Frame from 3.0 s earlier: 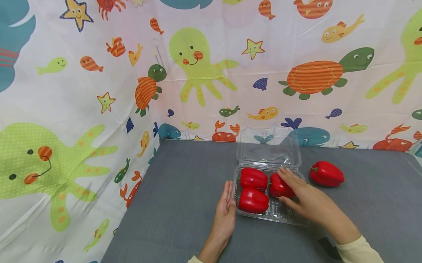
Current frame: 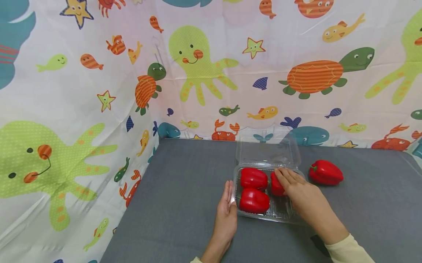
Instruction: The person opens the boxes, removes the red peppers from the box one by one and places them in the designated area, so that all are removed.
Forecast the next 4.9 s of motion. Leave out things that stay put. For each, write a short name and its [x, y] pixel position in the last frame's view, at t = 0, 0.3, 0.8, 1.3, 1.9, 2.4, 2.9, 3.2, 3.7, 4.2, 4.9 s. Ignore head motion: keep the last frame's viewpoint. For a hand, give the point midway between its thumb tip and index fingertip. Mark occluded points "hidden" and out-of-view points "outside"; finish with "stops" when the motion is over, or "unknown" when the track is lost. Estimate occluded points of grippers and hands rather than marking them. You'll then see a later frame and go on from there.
red bell pepper: [284, 184] [285, 184] [286, 183] [287, 181] [289, 178] [294, 174] [302, 171] [307, 170] [315, 168] [324, 167] [336, 166]
right hand: [282, 183] [283, 183] [285, 182] [287, 182] [291, 182] [298, 180] [306, 177] [311, 174] [320, 173] [329, 172] [340, 168]

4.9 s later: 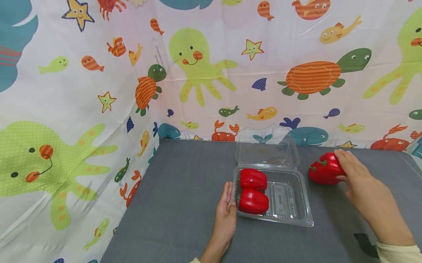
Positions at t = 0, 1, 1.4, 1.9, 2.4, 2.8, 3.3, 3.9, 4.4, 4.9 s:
red bell pepper: [334, 166] [348, 166] [352, 168] [357, 171] [360, 173] [361, 175] [361, 176] [361, 177] [361, 178] [363, 180]
right hand: [339, 168] [356, 167] [359, 167] [363, 168] [367, 170] [367, 173] [365, 174] [364, 174] [365, 175] [367, 177]

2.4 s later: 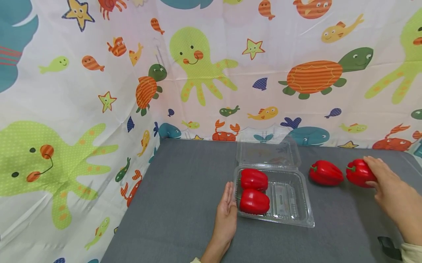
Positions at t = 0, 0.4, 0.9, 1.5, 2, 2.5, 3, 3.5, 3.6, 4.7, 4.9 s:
red bell pepper: [362, 173] [363, 175] [362, 177] [362, 177] [363, 178] [364, 180] [365, 181] [370, 182] stops
right hand: [369, 170] [368, 173] [366, 174] [365, 175] [367, 175] [368, 178] [369, 177] [329, 175] [322, 177] [269, 195] [265, 197]

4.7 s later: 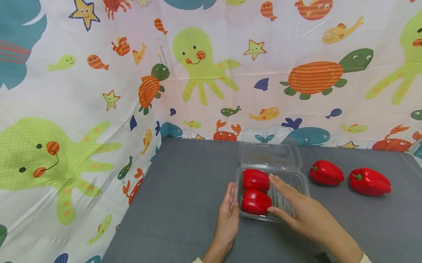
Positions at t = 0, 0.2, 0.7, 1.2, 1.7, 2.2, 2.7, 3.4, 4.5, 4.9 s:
right hand: [270, 193] [266, 195] [255, 198] stops

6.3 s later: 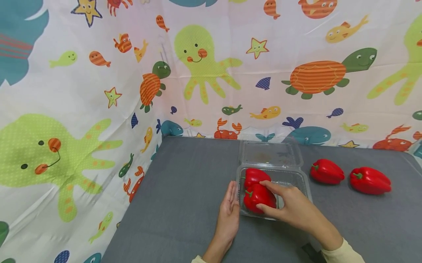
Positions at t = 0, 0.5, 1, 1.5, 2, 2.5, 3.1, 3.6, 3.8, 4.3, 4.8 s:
red bell pepper: [260, 199] [264, 196] [271, 193] [277, 191] [287, 188] [297, 185] [311, 184] [322, 183] [325, 183] [331, 186] [334, 189]
right hand: [260, 195] [264, 193] [270, 191] [276, 190] [286, 187] [296, 185] [309, 185] [320, 184] [323, 184] [328, 185] [331, 189]

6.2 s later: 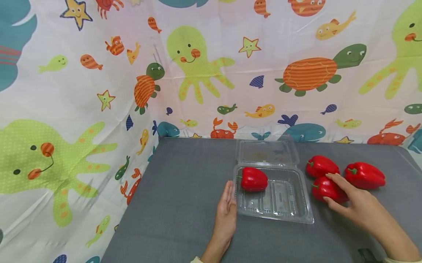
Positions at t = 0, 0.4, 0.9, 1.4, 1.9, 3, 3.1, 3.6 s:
right hand: [327, 190] [326, 190] [326, 191] [326, 190] [327, 189] [303, 182] [298, 181] [276, 182]

